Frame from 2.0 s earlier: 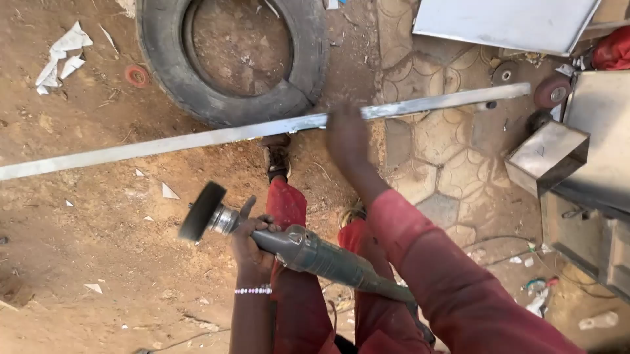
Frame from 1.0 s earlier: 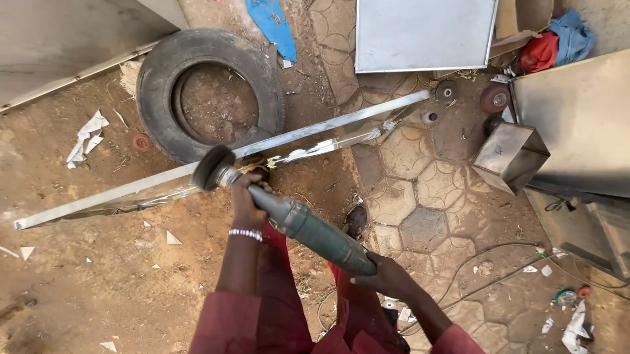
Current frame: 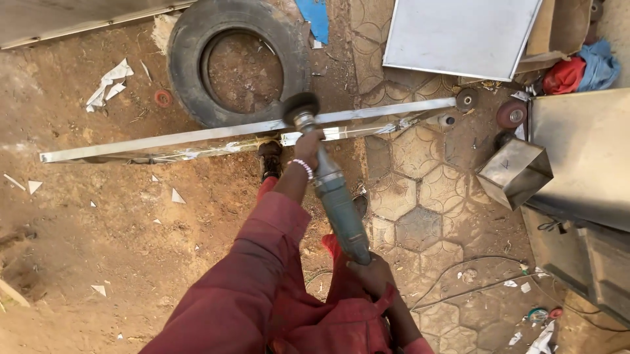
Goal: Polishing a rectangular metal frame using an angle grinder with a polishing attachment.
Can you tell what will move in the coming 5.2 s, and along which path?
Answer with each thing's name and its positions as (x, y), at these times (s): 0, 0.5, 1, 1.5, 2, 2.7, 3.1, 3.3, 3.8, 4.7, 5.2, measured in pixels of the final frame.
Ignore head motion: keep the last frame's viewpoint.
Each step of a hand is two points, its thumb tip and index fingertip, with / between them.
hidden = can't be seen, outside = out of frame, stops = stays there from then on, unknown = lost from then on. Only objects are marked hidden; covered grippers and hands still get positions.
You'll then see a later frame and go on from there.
teal grinder with polishing wheel: (330, 182) (298, 193) (340, 204) (313, 183) (346, 184) (368, 183) (406, 172) (422, 170) (429, 165) (414, 169) (437, 166)
left hand: (327, 137)/(322, 137) (290, 146)/(277, 149) (336, 156)/(329, 155) (312, 142)/(296, 139) (349, 145)/(336, 140) (368, 144)/(356, 136) (414, 136)/(400, 128) (430, 134)/(415, 125) (442, 130)/(428, 123) (423, 132)/(406, 125) (448, 128)/(432, 120)
right hand: (349, 264)/(354, 263) (324, 270)/(339, 255) (370, 286)/(376, 286) (334, 265)/(349, 260) (354, 268)/(360, 271) (368, 263)/(377, 264) (402, 251)/(407, 256) (415, 248)/(418, 252) (418, 246)/(423, 249) (418, 251)/(420, 256) (435, 245)/(437, 247)

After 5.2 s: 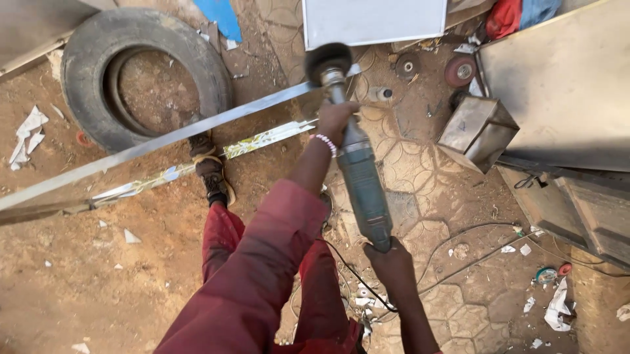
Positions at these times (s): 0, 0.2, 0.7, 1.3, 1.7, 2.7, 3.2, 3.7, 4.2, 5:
teal grinder with polishing wheel: (354, 153) (372, 148) (275, 194) (211, 229) (193, 224) (142, 242) (141, 235) (130, 245) (147, 240) (141, 242)
left hand: (359, 107)/(344, 102) (384, 105)/(368, 96) (272, 150)/(260, 144) (188, 187)/(175, 187) (179, 179)/(173, 177) (139, 196)/(129, 192) (143, 192)/(132, 185) (123, 202)/(118, 195) (145, 197)/(138, 190) (138, 198)/(133, 190)
right hand: (365, 246)/(373, 245) (371, 246)/(381, 245) (301, 285)/(314, 280) (262, 309)/(278, 301) (226, 312)/(244, 304) (165, 325)/(187, 314) (147, 328)/(173, 318) (145, 333)/(172, 325) (155, 330)/(179, 322) (152, 331)/(177, 322)

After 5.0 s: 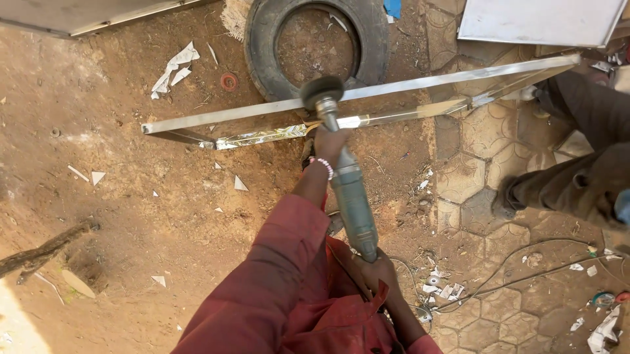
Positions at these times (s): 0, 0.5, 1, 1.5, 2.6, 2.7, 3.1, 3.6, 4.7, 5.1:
teal grinder with polishing wheel: (345, 177) (293, 183) (224, 181) (306, 179) (342, 175) (344, 175) (339, 176) (341, 176) (297, 211) (278, 261)
left hand: (351, 136)/(339, 129) (286, 142)/(274, 141) (207, 149)/(195, 148) (298, 139)/(287, 135) (347, 128)/(333, 127) (345, 131)/(334, 129) (340, 132)/(328, 130) (340, 132)/(331, 131) (276, 175)/(260, 171) (241, 236)/(227, 233)
right hand: (355, 257)/(362, 255) (322, 257)/(329, 249) (273, 244)/(288, 236) (327, 259)/(341, 255) (345, 255)/(350, 252) (345, 256)/(351, 256) (343, 255)/(352, 254) (342, 256)/(350, 253) (348, 274)/(363, 257) (355, 307)/(364, 278)

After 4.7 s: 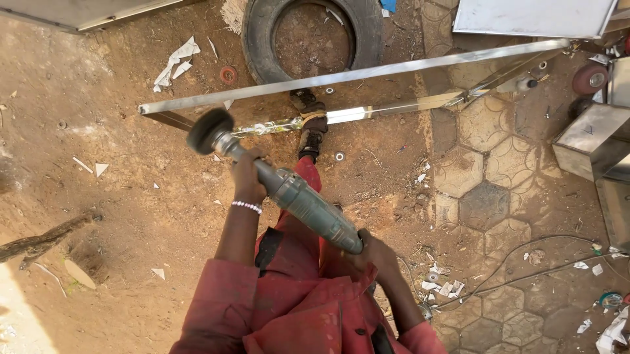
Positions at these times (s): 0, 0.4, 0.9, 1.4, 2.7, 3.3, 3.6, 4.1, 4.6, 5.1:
teal grinder with polishing wheel: (288, 191) (270, 239) (266, 200) (226, 170) (215, 97) (210, 95) (202, 93) (199, 93) (231, 104) (201, 98)
left hand: (268, 154)/(253, 152) (233, 213)/(220, 212) (239, 161)/(230, 167) (194, 124)/(187, 128) (213, 49)/(199, 56) (206, 50)/(194, 56) (196, 54)/(186, 57) (193, 54)/(183, 55) (234, 62)/(228, 60) (193, 55)/(188, 55)
right hand: (339, 254)/(355, 240) (345, 286)/(355, 258) (323, 268)/(334, 235) (282, 236)/(300, 228) (236, 174)/(256, 174) (234, 168)/(253, 169) (228, 165)/(248, 169) (225, 161)/(244, 163) (239, 180)/(257, 191) (220, 171)/(237, 174)

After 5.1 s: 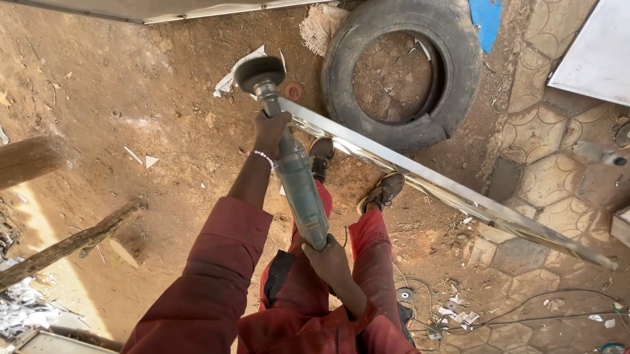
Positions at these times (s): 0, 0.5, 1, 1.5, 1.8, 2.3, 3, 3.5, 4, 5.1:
teal grinder with polishing wheel: (292, 164) (305, 175) (315, 184) (320, 195) (339, 207) (356, 217) (363, 223) (378, 234) (317, 194) (293, 178)
left hand: (290, 119)/(283, 114) (301, 129)/(293, 125) (321, 140)/(311, 135) (330, 150)/(318, 145) (361, 167)/(348, 159) (381, 176)/(373, 172) (390, 186)/(381, 176) (406, 198)/(398, 189) (329, 150)/(321, 145) (293, 136)/(291, 128)
right hand: (305, 246)/(316, 241) (317, 256)/(328, 250) (312, 266)/(320, 264) (317, 275)/(325, 272) (320, 287)/(324, 282) (323, 287)/(326, 282) (327, 290)/(329, 285) (330, 294)/(333, 300) (311, 270)/(316, 264) (297, 255)/(309, 249)

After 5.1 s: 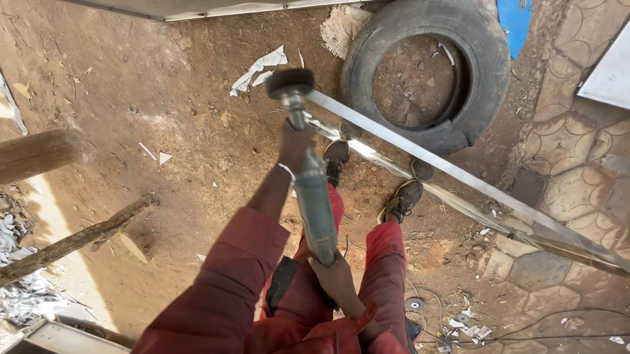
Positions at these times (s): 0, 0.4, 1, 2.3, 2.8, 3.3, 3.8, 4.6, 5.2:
teal grinder with polishing wheel: (310, 179) (329, 187) (328, 225) (283, 258) (290, 287) (243, 222) (232, 217) (266, 201) (259, 201)
small green polishing compound block: hidden hidden hidden (231, 153) (231, 153) (231, 153) (238, 150) (280, 83) (266, 93)
left hand: (312, 136)/(310, 127) (337, 147)/(329, 136) (333, 186)/(325, 170) (259, 215)/(255, 225) (252, 274)/(254, 283) (233, 206)/(228, 211) (224, 206)/(219, 210) (265, 181)/(261, 184) (261, 183)/(257, 190)
right hand: (311, 259)/(323, 253) (322, 268)/(334, 268) (358, 187)/(358, 173) (396, 213)/(400, 214) (386, 179)/(388, 180) (262, 160)/(264, 153) (247, 150)/(246, 145) (307, 69)/(309, 70) (296, 77)/(292, 79)

